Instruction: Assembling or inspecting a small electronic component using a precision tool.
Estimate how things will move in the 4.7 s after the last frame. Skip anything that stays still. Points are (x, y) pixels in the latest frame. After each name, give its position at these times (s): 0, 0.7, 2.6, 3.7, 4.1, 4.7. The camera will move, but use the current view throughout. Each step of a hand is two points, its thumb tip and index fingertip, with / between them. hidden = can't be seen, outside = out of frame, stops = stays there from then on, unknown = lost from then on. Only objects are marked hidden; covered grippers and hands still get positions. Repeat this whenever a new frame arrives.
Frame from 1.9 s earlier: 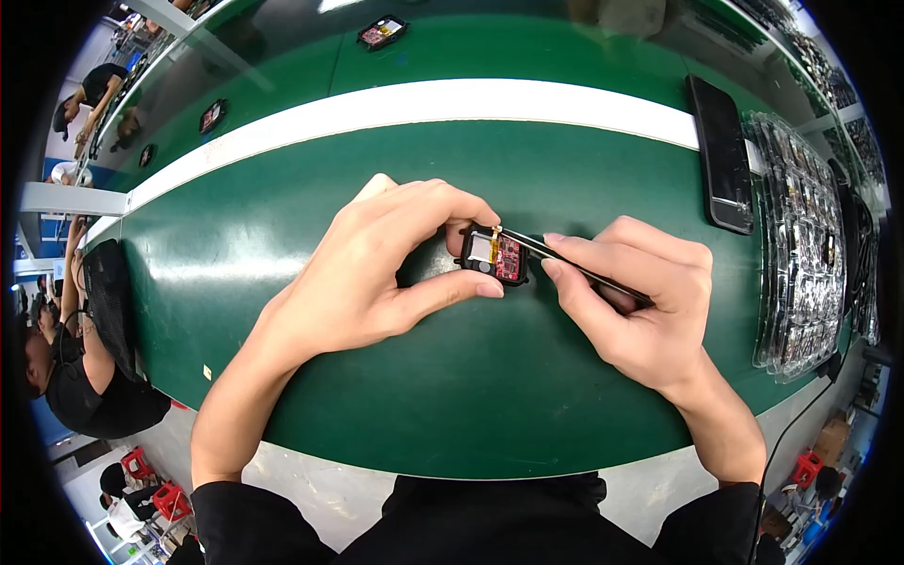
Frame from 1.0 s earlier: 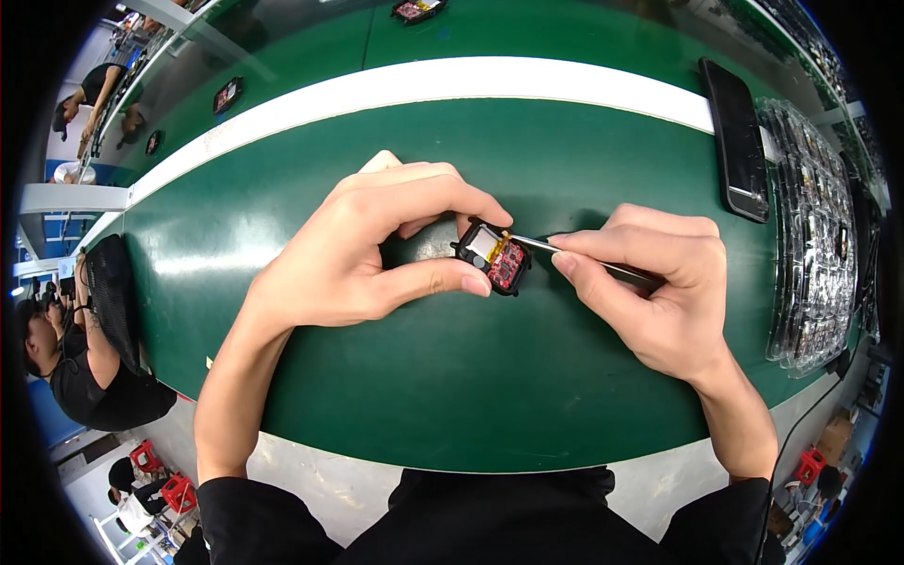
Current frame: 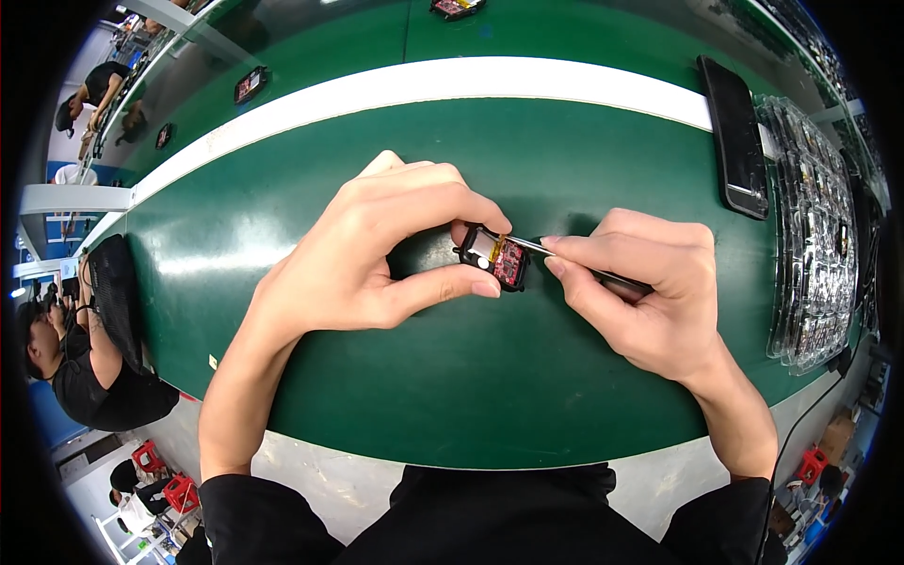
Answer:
metal tweezers: (576, 264) (575, 238) (658, 195) (575, 264) (582, 268) (567, 264)
open black smartwatch case: (455, 6) (455, 6) (501, 252) (495, 265) stops
left hand: (478, 298)/(497, 230) (485, 289)/(503, 222) (494, 288)/(503, 210) (478, 307)/(502, 224) (486, 305)/(495, 220) (473, 308)/(492, 227)
right hand: (567, 265)/(559, 251) (560, 251)/(560, 222) (655, 204)/(633, 184) (564, 266)/(557, 251) stops

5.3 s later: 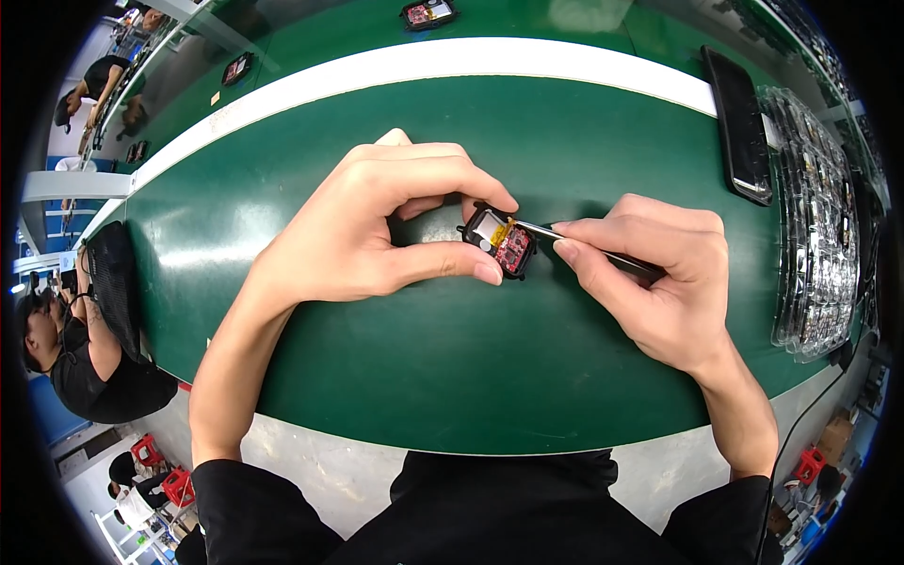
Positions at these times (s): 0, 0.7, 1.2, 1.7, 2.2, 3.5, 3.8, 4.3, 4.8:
metal tweezers: (585, 246) (586, 257) (577, 227) (726, 179) (852, 175) (606, 236) (597, 251) (597, 248) (589, 255)
open black smartwatch case: (499, 240) (502, 248) (508, 234) (696, 171) (837, 169) hidden hidden hidden hidden
open black smartwatch case: (427, 14) (427, 14) (427, 14) (427, 14) (525, 20) (511, 240) (511, 244) (512, 238) (504, 247)
left hand: (479, 290)/(503, 211) (493, 282)/(503, 222) (491, 286)/(523, 200) (481, 209)/(496, 145) (524, 39)/outside (494, 286)/(516, 204) (493, 291)/(510, 210) (495, 283)/(509, 200) (480, 297)/(504, 215)
right hand: (578, 246)/(569, 234) (576, 255)/(572, 243) (550, 261)/(556, 214) (687, 212)/(731, 153) (837, 165)/(844, 179) (593, 237)/(585, 218) (586, 249)/(580, 237) (588, 249)/(583, 230) (576, 252)/(571, 234)

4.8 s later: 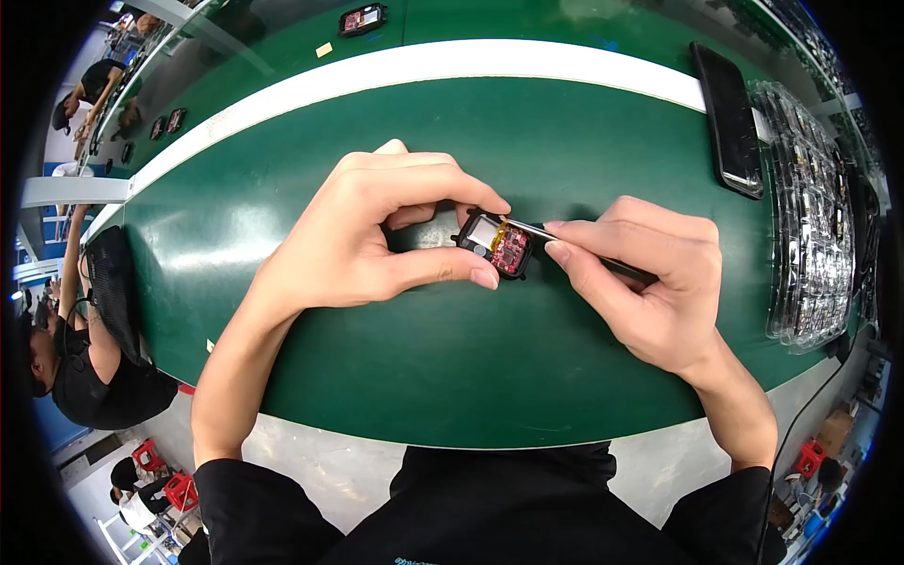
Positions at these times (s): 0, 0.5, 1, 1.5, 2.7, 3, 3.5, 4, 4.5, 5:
metal tweezers: (579, 250) (581, 253) (582, 256) (595, 255) (859, 202) (865, 195) (664, 187) (604, 236) (584, 252) (587, 249)
open black smartwatch case: (494, 243) (494, 250) (497, 251) (494, 246) (847, 199) (847, 198) hidden hidden hidden hidden
open black smartwatch case: (362, 18) (362, 18) (362, 18) (362, 18) (482, 3) (510, 42) (501, 228) (498, 233) (510, 243) (513, 238)
left hand: (473, 292)/(495, 212) (473, 298)/(494, 219) (484, 295)/(496, 229) (485, 293)/(503, 220) (481, 35)/outside (499, 72)/(520, 29) (510, 265)/(519, 186) (480, 274)/(506, 195) (487, 298)/(508, 211) (486, 292)/(503, 202)
right hand: (566, 247)/(561, 229) (568, 250)/(560, 242) (569, 253)/(564, 245) (582, 254)/(577, 242) (848, 195)/(852, 202) (859, 181)/(856, 185) (655, 194)/(633, 163) (587, 241)/(577, 214) (578, 251)/(571, 240) (579, 252)/(575, 232)

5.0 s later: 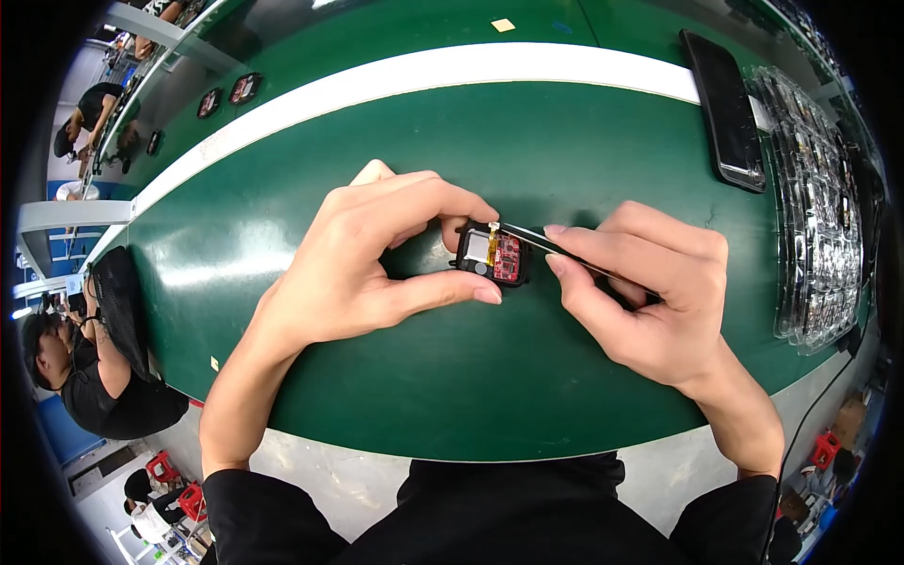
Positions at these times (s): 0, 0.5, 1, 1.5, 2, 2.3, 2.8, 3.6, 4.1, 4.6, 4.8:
metal tweezers: (576, 258) (572, 265) (574, 272) (579, 271) (577, 276) (588, 240) (544, 260) (868, 210) (868, 232) (598, 213) (604, 220)
open black smartwatch case: (492, 254) (480, 264) (481, 273) (483, 274) (487, 273) (492, 262) (498, 292) (865, 212) hidden hidden hidden
open black smartwatch case: (244, 88) (244, 88) (244, 88) (244, 88) (244, 88) (244, 88) (244, 88) (351, 39) (480, 179) (509, 235) (505, 236)
left hand: (475, 306)/(488, 214) (460, 312)/(476, 224) (470, 313)/(485, 238) (472, 314)/(483, 240) (474, 310)/(484, 244) (481, 300)/(502, 218) (463, 316)/(504, 208) (358, 68)/(349, 29) (452, 208)/(490, 134) (495, 274)/(510, 183) (485, 283)/(515, 187)
right hand: (570, 262)/(563, 241) (563, 262)/(549, 242) (564, 268)/(555, 261) (564, 268)/(547, 252) (567, 275)/(558, 262) (575, 247)/(574, 230) (511, 304)/(527, 243) (854, 203)/(863, 206) (857, 210)/(855, 200) (576, 214)/(560, 184) (580, 225)/(569, 194)

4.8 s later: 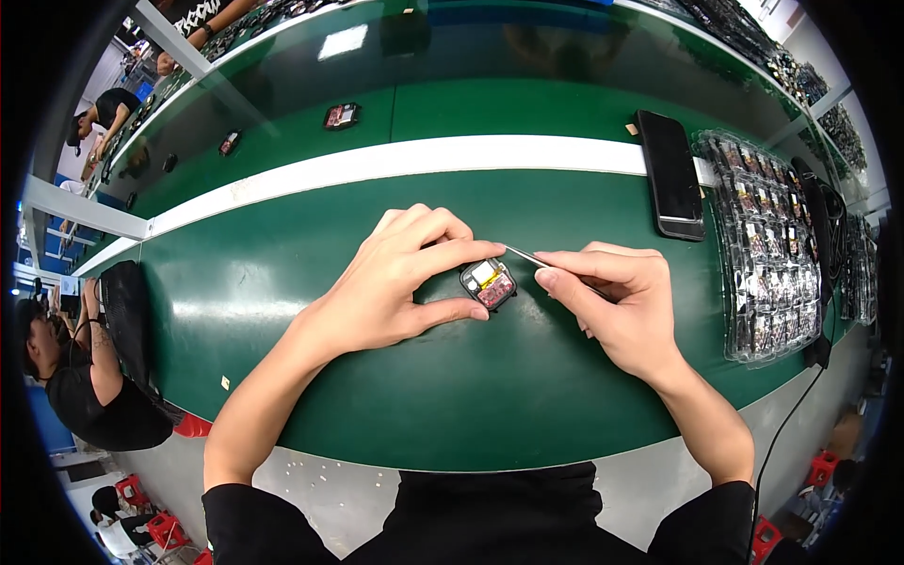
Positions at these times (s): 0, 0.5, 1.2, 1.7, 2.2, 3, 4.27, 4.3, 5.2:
metal tweezers: (562, 274) (562, 290) (550, 294) (546, 296) (551, 300) (551, 301) (548, 292) (545, 293) (797, 171)
open black smartwatch case: (487, 282) (491, 292) (491, 290) (492, 286) (484, 296) (487, 300) (492, 300) (495, 298) (789, 173)
open black smartwatch case: (340, 116) (340, 116) (340, 116) (340, 116) (340, 116) (340, 116) (340, 116) (340, 116) (509, 96)
left hand: (471, 324)/(496, 250) (479, 334)/(496, 270) (477, 332)/(494, 266) (479, 327)/(491, 264) (466, 340)/(489, 275) (473, 333)/(492, 283) (475, 330)/(500, 268) (474, 331)/(502, 265) (489, 126)/(489, 86)
right hand: (544, 278)/(536, 255) (550, 295)/(544, 276) (544, 297)/(538, 286) (544, 299)/(540, 279) (544, 300)/(537, 291) (544, 301)/(539, 295) (525, 307)/(531, 277) (516, 316)/(524, 279) (781, 168)/(793, 179)

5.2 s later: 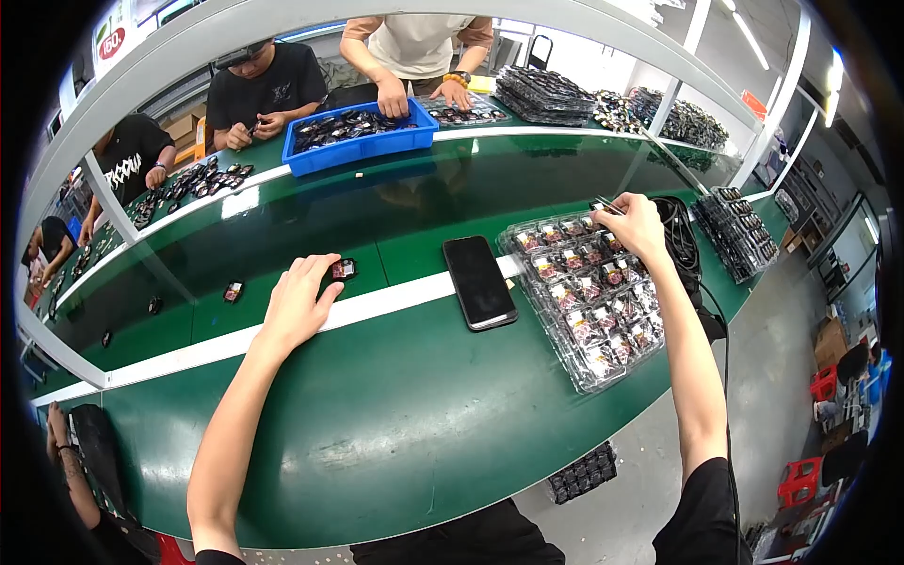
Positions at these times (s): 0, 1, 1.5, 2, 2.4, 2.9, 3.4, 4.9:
metal tweezers: (613, 208) (406, 360) (410, 395) (404, 398) (400, 397) (401, 399) (403, 402) (411, 400)
open black smartwatch case: (343, 268) (349, 393) (346, 396) (347, 395) (346, 394) (342, 398) stops
left hand: (341, 290)/(335, 258) (362, 428)/(359, 368) (364, 435)/(356, 388) (362, 436)/(358, 388) (360, 434)/(355, 388) (356, 441)/(353, 393) (357, 442)/(357, 396) (360, 439)/(360, 400)
right hand: (594, 216)/(614, 215) (397, 365)/(389, 357) (404, 398)/(397, 392) (399, 401)/(394, 395) (402, 399)/(391, 387) (395, 402)/(384, 393) (396, 406)/(386, 399) (406, 406)/(398, 398)

